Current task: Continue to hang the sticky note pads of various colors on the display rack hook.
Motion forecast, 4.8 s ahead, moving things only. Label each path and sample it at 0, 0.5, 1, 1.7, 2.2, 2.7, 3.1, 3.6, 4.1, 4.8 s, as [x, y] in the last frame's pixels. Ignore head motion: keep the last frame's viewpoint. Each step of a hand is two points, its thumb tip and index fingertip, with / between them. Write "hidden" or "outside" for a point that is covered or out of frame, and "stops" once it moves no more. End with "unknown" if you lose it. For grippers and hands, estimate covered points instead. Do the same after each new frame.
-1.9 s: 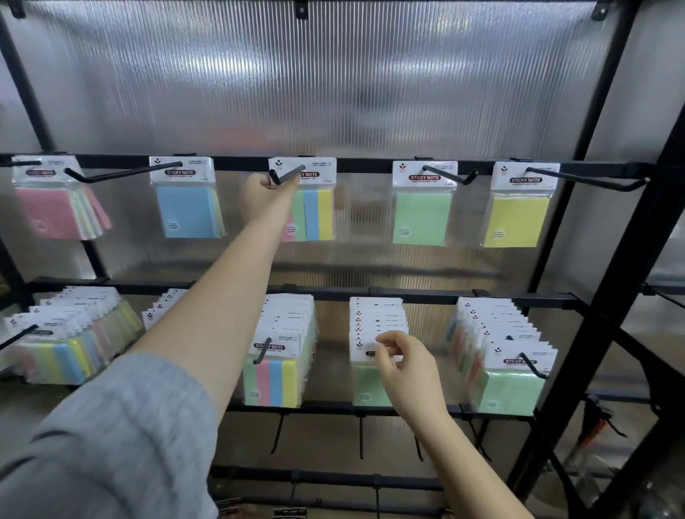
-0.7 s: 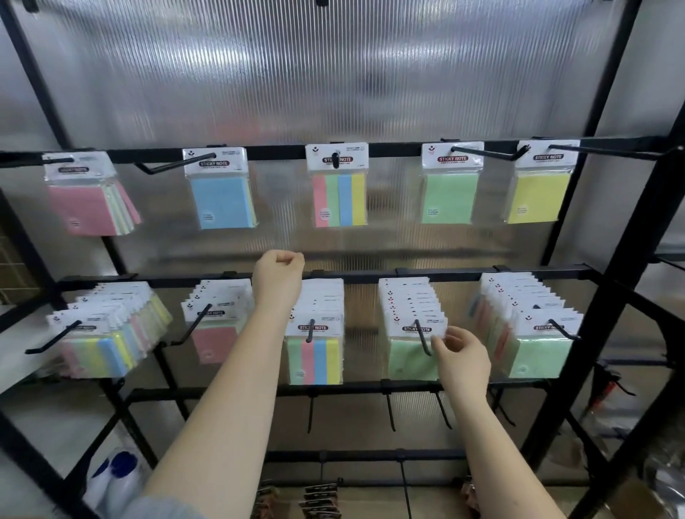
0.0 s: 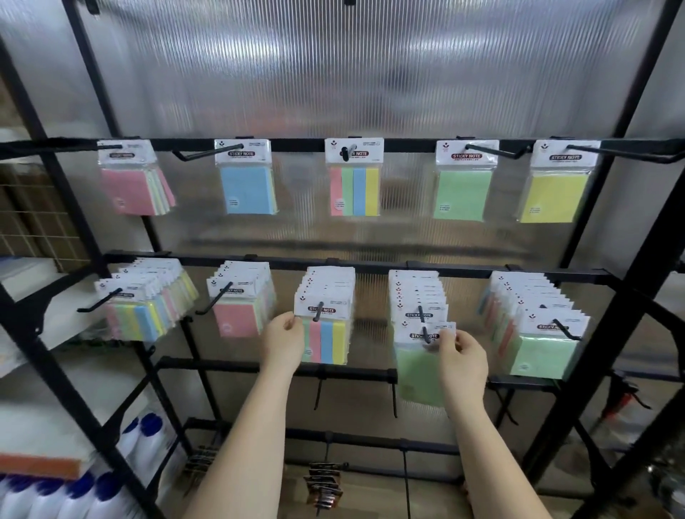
green sticky note pad: [422, 364] [433, 370] [453, 369] [473, 297] [512, 196] [501, 199] [469, 187] [463, 183] stops
striped sticky note pad (green, pink, blue, yellow): [323, 334] [325, 335] [315, 349] [315, 323] [341, 288] [348, 275] [350, 270] [342, 265] [340, 249] [345, 195]
left hand: [294, 319]/[299, 323] [308, 319]/[305, 322] [290, 320]/[304, 341] [285, 283]/[285, 318] [318, 252]/[316, 285] [324, 240]/[324, 272] [324, 237]/[324, 269] [322, 229]/[319, 264] [318, 204]/[328, 225] [324, 145]/[322, 175]
right hand: [449, 329]/[435, 347] [462, 337]/[464, 357] [486, 333]/[491, 359] [491, 246]/[488, 275] [544, 139]/[532, 175] [528, 148]/[532, 178] [490, 144]/[484, 158] [481, 143]/[493, 151] [463, 263]/[456, 251] [422, 327]/[411, 316]

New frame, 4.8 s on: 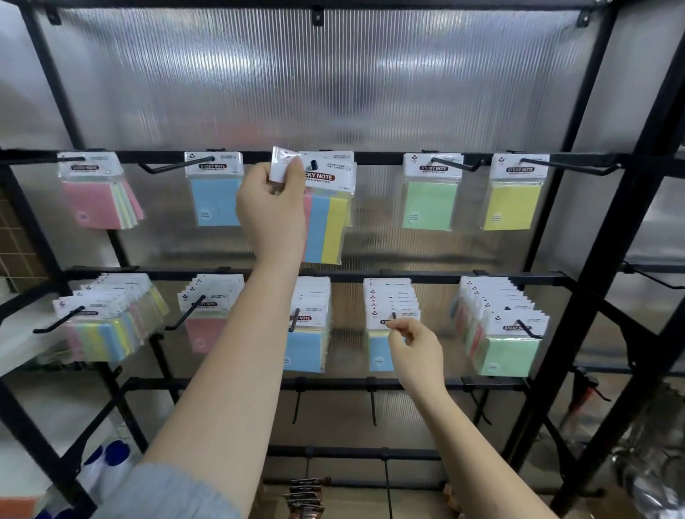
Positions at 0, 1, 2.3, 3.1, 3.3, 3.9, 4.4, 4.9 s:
striped sticky note pad (green, pink, blue, yellow): [315, 207] [328, 190] stops
blue sticky note pad: [384, 344] [384, 344] [383, 349] [406, 375] [412, 367] [384, 358] [178, 311] outside
blue sticky note pad: [305, 342] [305, 342] [305, 342] [304, 347] [304, 351] [229, 374] outside outside
left hand: [294, 158]/[293, 187] [322, 166]/[305, 171] [264, 307]/[271, 305] [285, 329]/[284, 335] [281, 329]/[287, 345] [204, 321]/[217, 337] [84, 275]/[100, 298] [20, 263]/[35, 286]
right hand: [396, 333]/[385, 322] [406, 315]/[397, 311] [411, 329]/[406, 346] [433, 328]/[422, 354] [443, 318]/[441, 351] [412, 300]/[415, 340] [261, 260]/[264, 298] [148, 163]/[142, 207]

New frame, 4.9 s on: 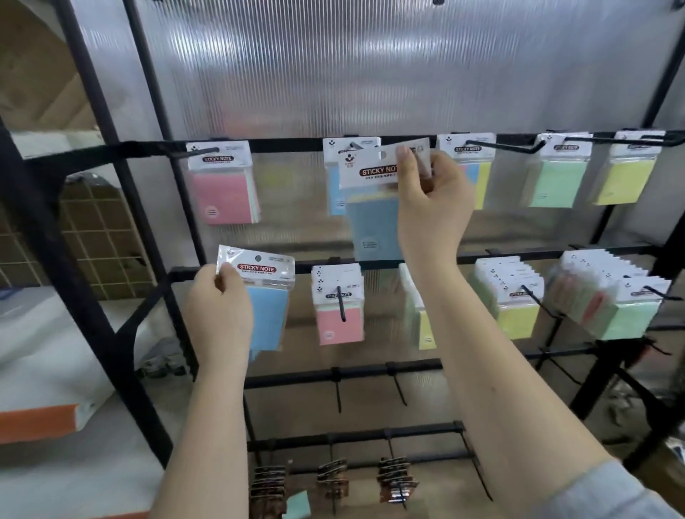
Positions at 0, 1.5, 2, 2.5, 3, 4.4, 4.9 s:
blue sticky note pad: [382, 203] [358, 178] [360, 177] hidden hidden hidden hidden
blue sticky note pad: [259, 300] [294, 265] [318, 246] [378, 194] [377, 195] [355, 180] [355, 180]
left hand: [219, 262]/[230, 286] [274, 228]/[271, 249] [295, 206]/[294, 231] [356, 150]/[356, 173] [356, 148]/[356, 175] [325, 173]/[320, 175] [311, 289]/[308, 291]
right hand: [405, 147]/[425, 192] [359, 142]/[376, 144] [403, 230]/[391, 239] [430, 274]/[420, 278] [436, 276]/[424, 280] [469, 287]/[467, 276] [463, 312]/[464, 303]

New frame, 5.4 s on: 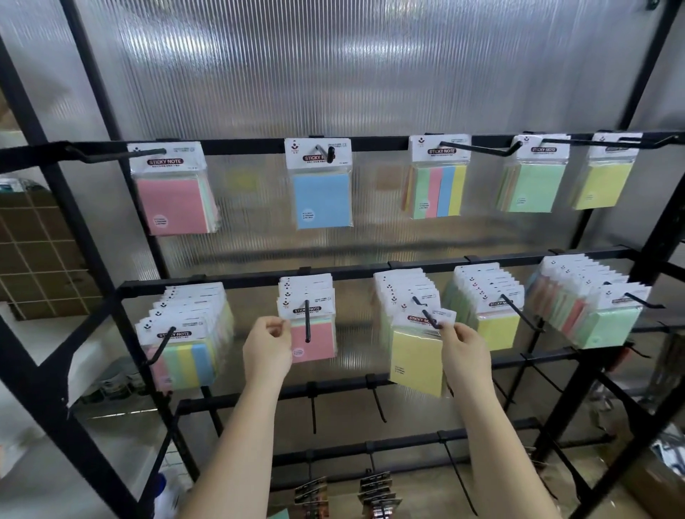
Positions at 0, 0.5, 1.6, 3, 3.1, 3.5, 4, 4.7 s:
yellow sticky note pad: [420, 351] [446, 364] [522, 443] [311, 367] [271, 363] [240, 332] [266, 309] [288, 303]
pink sticky note pad: [309, 331] [314, 336] [313, 396] [101, 297] [76, 260] [70, 206] [155, 201] [172, 193]
left hand: [284, 320]/[281, 320] [291, 322]/[283, 328] [293, 324]/[295, 360] [65, 225]/[84, 267] [41, 188]/[61, 235] [30, 138]/[47, 182] [116, 162]/[122, 186] [150, 178]/[128, 184]
right hand: [446, 318]/[445, 344] [469, 319]/[483, 346] [561, 359]/[542, 408] [367, 291]/[351, 329] [345, 291]/[326, 334] [324, 271]/[309, 313] [332, 260]/[324, 299] [345, 257]/[340, 296]

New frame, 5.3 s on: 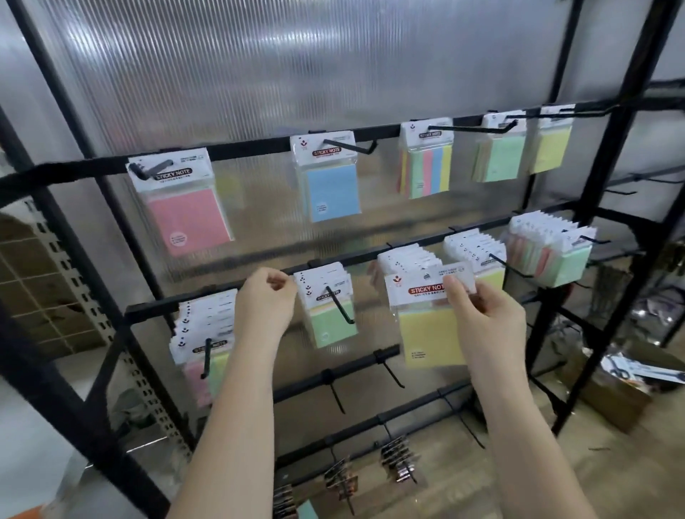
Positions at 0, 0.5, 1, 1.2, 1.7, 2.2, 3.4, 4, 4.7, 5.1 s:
yellow sticky note pad: [432, 317] [612, 309] outside outside outside [676, 133] [587, 133] stops
green sticky note pad: [573, 258] [573, 258] [573, 258] [573, 258] [573, 258] [573, 258] [573, 258] [583, 259] [617, 268] [643, 253]
left hand: [287, 276]/[288, 279] [422, 273]/[420, 275] [504, 263]/[504, 265] [508, 252]/[506, 254] [512, 204]/[511, 206] [512, 202]/[510, 204] [519, 256]/[523, 256] [507, 268]/[507, 270] [498, 267]/[488, 266] [493, 267]/[490, 275]
right hand: [450, 272]/[452, 308] [637, 261]/[620, 291] outside outside outside [684, 98]/[678, 110] [583, 159]/[577, 155] [608, 240]/[589, 238] [635, 240]/[622, 250] [657, 226]/[643, 238]

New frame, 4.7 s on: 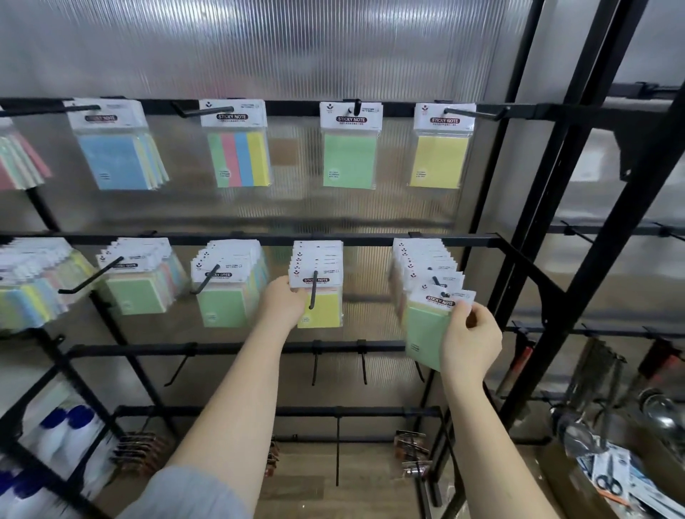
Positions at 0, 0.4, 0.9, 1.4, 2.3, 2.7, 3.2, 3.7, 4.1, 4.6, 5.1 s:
green sticky note pad: [433, 329] [441, 317] [436, 296] [389, 247] [357, 157] [351, 152] [352, 148] stops
yellow sticky note pad: [318, 300] [323, 305] [314, 332] [297, 340] [239, 275] [242, 261] [246, 249] [271, 243] [333, 251] [464, 179] [480, 170]
left hand: [299, 285]/[303, 282] [305, 284]/[309, 293] [290, 287]/[288, 310] [288, 285]/[283, 311] [205, 215]/[208, 245] [200, 203]/[204, 238] [199, 193]/[204, 228] [231, 185]/[240, 219] [315, 193]/[309, 219] [452, 121]/[434, 158] [477, 113]/[450, 156]
right hand: [471, 300]/[454, 309] [479, 288]/[460, 299] [472, 257]/[454, 272] [415, 207]/[403, 217] [372, 98]/[373, 121] [368, 101]/[366, 123] [366, 102]/[374, 109] [407, 182]/[392, 192] [445, 287]/[433, 288] [468, 302]/[467, 288] [458, 291]/[453, 282]

